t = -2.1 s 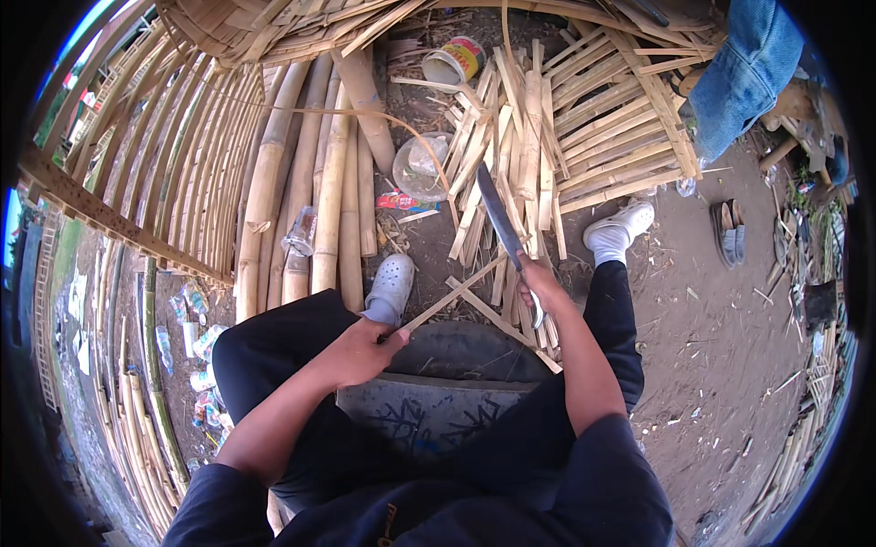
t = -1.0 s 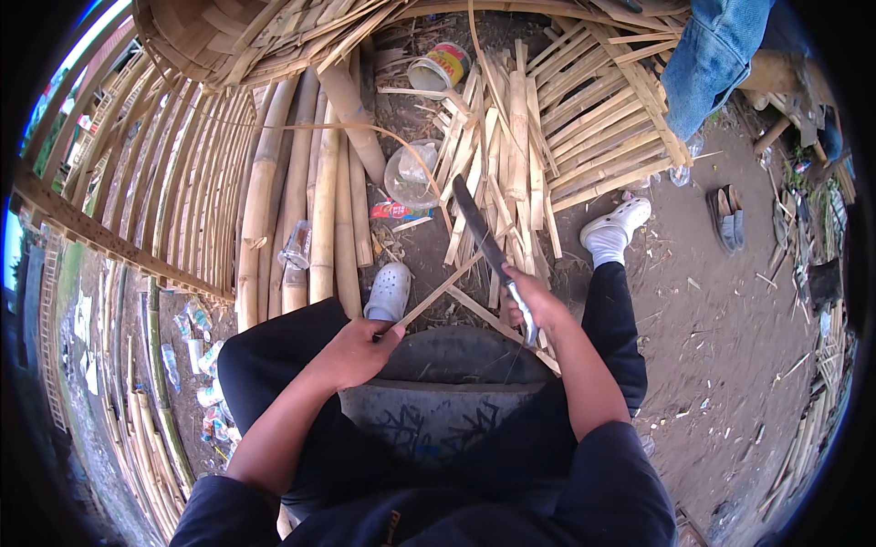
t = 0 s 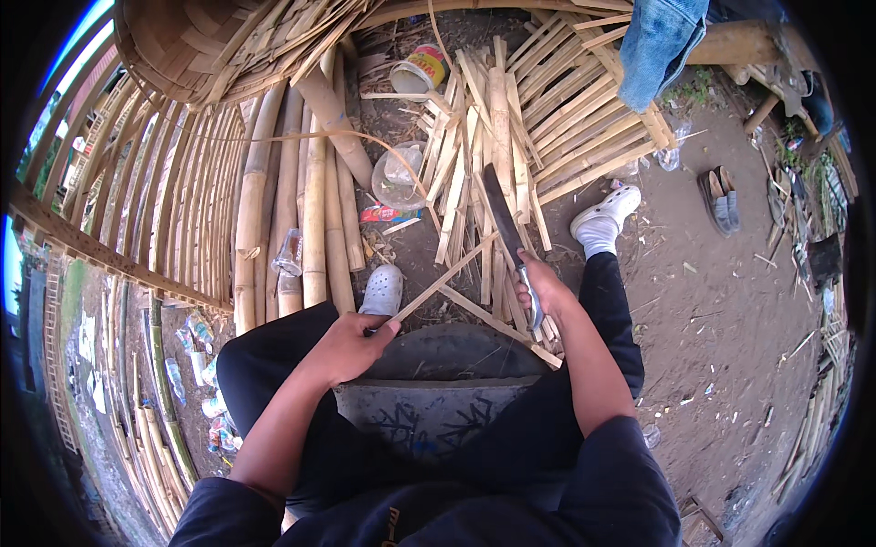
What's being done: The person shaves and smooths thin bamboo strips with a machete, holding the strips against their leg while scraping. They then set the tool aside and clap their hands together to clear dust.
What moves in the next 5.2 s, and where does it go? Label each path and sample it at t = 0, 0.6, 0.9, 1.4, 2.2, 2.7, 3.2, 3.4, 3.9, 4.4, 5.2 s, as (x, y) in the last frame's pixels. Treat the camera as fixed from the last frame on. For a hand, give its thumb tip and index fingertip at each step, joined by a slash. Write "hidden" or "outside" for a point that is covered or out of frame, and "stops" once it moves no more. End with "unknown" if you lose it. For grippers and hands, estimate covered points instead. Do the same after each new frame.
machete: (511, 241) (482, 252) (466, 246) (485, 238) (453, 250) (475, 236) (470, 244) (451, 258) (482, 250) (473, 256) (451, 247)
thin bamboo strip: (441, 282) (443, 276) (427, 262) (445, 270) (422, 265) (431, 272) (441, 268) (439, 270) (456, 266) (449, 265) (447, 287)
left hand: (393, 328)/(390, 340) (396, 321)/(402, 340) (386, 312)/(396, 330) (391, 319)/(397, 337) (384, 314)/(385, 335) (387, 313)/(387, 339) (400, 312)/(397, 342) (401, 312)/(400, 338) (413, 305)/(411, 329) (407, 314)/(397, 334) (402, 323)/(412, 341)
right hand: (514, 251)/(517, 280) (493, 262)/(495, 292) (485, 259)/(489, 290) (497, 252)/(501, 283) (472, 262)/(478, 293) (483, 252)/(482, 283) (476, 262)/(478, 294) (473, 270)/(479, 303) (490, 260)/(492, 296) (478, 265)/(483, 300) (476, 271)/(494, 289)

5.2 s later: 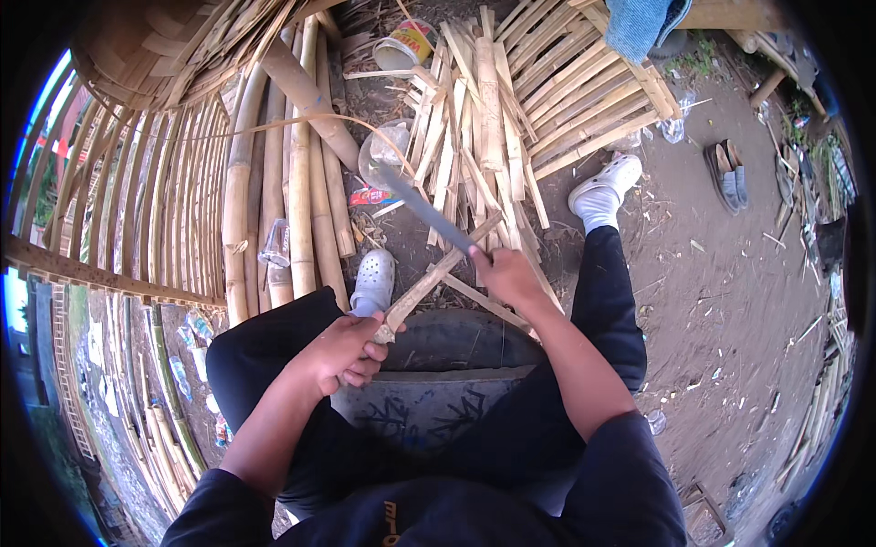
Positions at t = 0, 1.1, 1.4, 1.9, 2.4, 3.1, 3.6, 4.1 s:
machete: (445, 228) (481, 259) (410, 262) (489, 247) (514, 239) (394, 243) (385, 276) (528, 216)
thin bamboo strip: (435, 275) (438, 316) (417, 276) (392, 257) (370, 174) (394, 238) (416, 243) (411, 221)
left hand: (387, 316)/(399, 334) (396, 381)/(398, 379) (389, 360)/(388, 351) (371, 352)/(370, 339) (337, 334)/(337, 315) (381, 329)/(381, 325) (394, 344)/(387, 334) (370, 336)/(375, 323)
right hand: (471, 255)/(492, 273) (495, 284)/(502, 277) (478, 297)/(486, 289) (489, 273)/(498, 270) (505, 269)/(517, 264) (451, 295)/(455, 289) (447, 293)/(451, 281) (520, 246)/(526, 250)

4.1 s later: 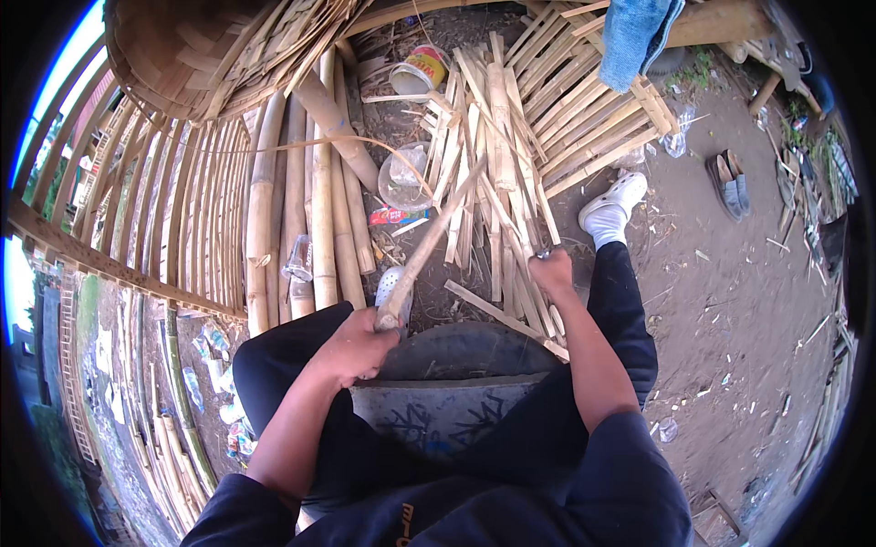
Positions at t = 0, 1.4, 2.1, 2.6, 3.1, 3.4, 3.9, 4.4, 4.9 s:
machete: (537, 232) (382, 284) (484, 198) (484, 262) (441, 265) (480, 271) (488, 223) (438, 264) (477, 243)
thin bamboo strip: (431, 237) (433, 262) (434, 267) (411, 245) (412, 255) (433, 288) (431, 271) (417, 282) (416, 258)
left hand: (394, 343)/(398, 332) (410, 344)/(409, 341) (412, 351)/(420, 336) (399, 335)/(406, 317) (405, 337)/(410, 330) (416, 363)/(421, 358) (399, 320)/(410, 344) (394, 321)/(390, 343) (383, 298)/(403, 317)
right hand: (530, 261)/(536, 265) (450, 321)/(454, 314) (501, 264)/(506, 266) (493, 277)/(499, 279) (473, 295)/(480, 293) (495, 281)/(502, 280) (496, 257)/(509, 264) (458, 270)/(475, 295) (479, 253)/(487, 281)

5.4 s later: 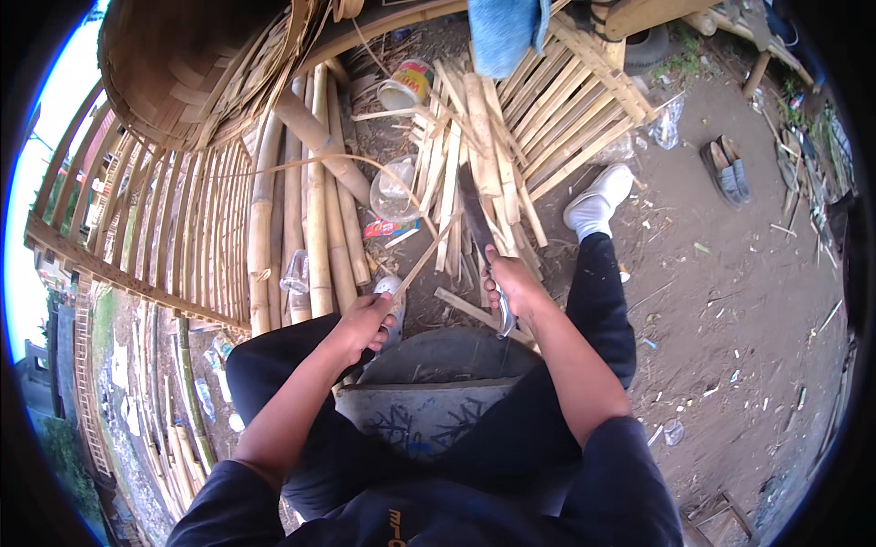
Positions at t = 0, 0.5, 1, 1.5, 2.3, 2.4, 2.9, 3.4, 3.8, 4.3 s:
machete: (483, 243) (567, 222) (561, 218) (541, 221) (473, 236) (453, 225) (328, 127) (238, 45) (252, 53) (252, 53)
thin bamboo strip: (424, 257) (460, 137) (473, 109) hidden hidden hidden hidden hidden hidden hidden
left hand: (388, 289)/(395, 300) (438, 162)/(437, 176) (441, 145)/(422, 136) (467, 187)/(497, 163) (437, 183)/(396, 167) (416, 174)/(380, 164) (336, 170)/(326, 167) (326, 167)/(329, 168) (276, 178)/(268, 162) (501, 311)/(526, 266)
right hand: (488, 247)/(487, 273) (564, 224)/(555, 249) (558, 221)/(551, 249) (541, 226)/(535, 252) (505, 263)/(513, 276) (500, 270)/(509, 277) (408, 214)/(386, 127) (270, 46)/(259, 35) (280, 93)/(266, 88) (469, 246)/(469, 241)

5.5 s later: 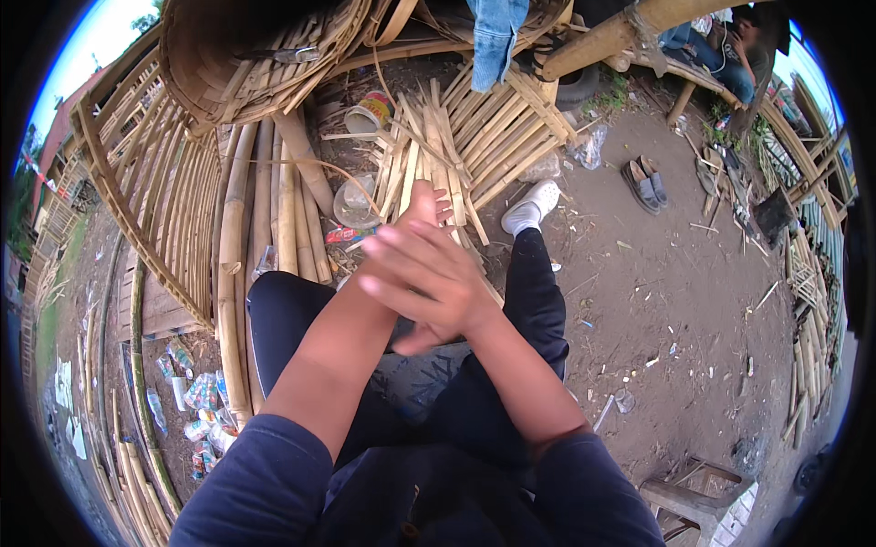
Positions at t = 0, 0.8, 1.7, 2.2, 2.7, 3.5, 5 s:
left hand: (433, 184)/(450, 191) (363, 242)/(371, 229) (281, 211)/(313, 200) (315, 179)/(343, 169) (377, 281)/(367, 265) (445, 141)/(469, 145) (483, 174)/(487, 163)
right hand: (429, 279)/(432, 199) (521, 228)/(515, 204) (400, 244)/(407, 229) (379, 301)/(380, 256) (520, 333)/(517, 298) (337, 371)/(309, 285) (440, 169)/(444, 170)

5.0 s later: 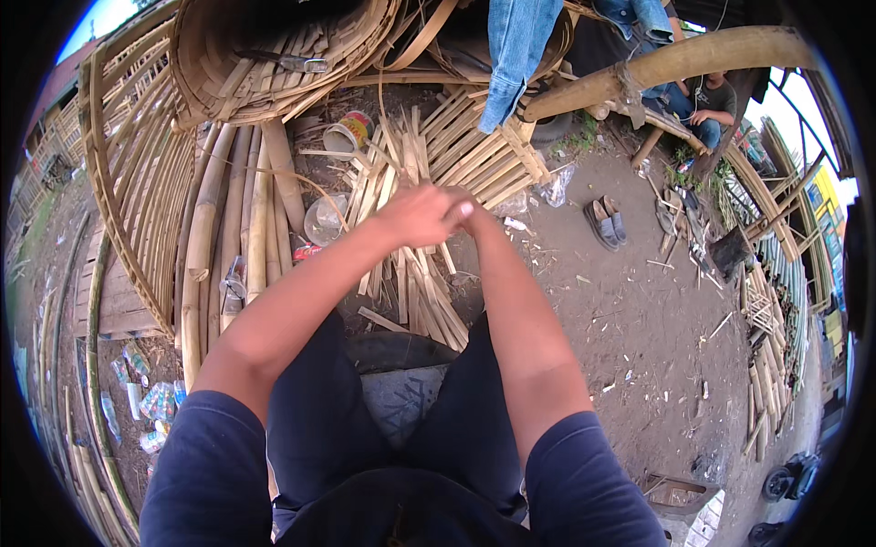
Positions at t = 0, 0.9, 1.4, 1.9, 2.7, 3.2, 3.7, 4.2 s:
left hand: (484, 212)/(484, 201) (447, 188)/(464, 143) (465, 195)/(453, 161) (502, 229)/(477, 193) (434, 167)/(423, 162) (472, 204)/(471, 198) (549, 217)/(566, 202) (453, 288)/(473, 265)
right hand: (428, 200)/(429, 201) (480, 129)/(441, 136) (496, 167)/(460, 165) (524, 160)/(484, 158) (460, 151)/(427, 162) (502, 152)/(466, 163) (472, 200)/(459, 228) (483, 213)/(471, 241)

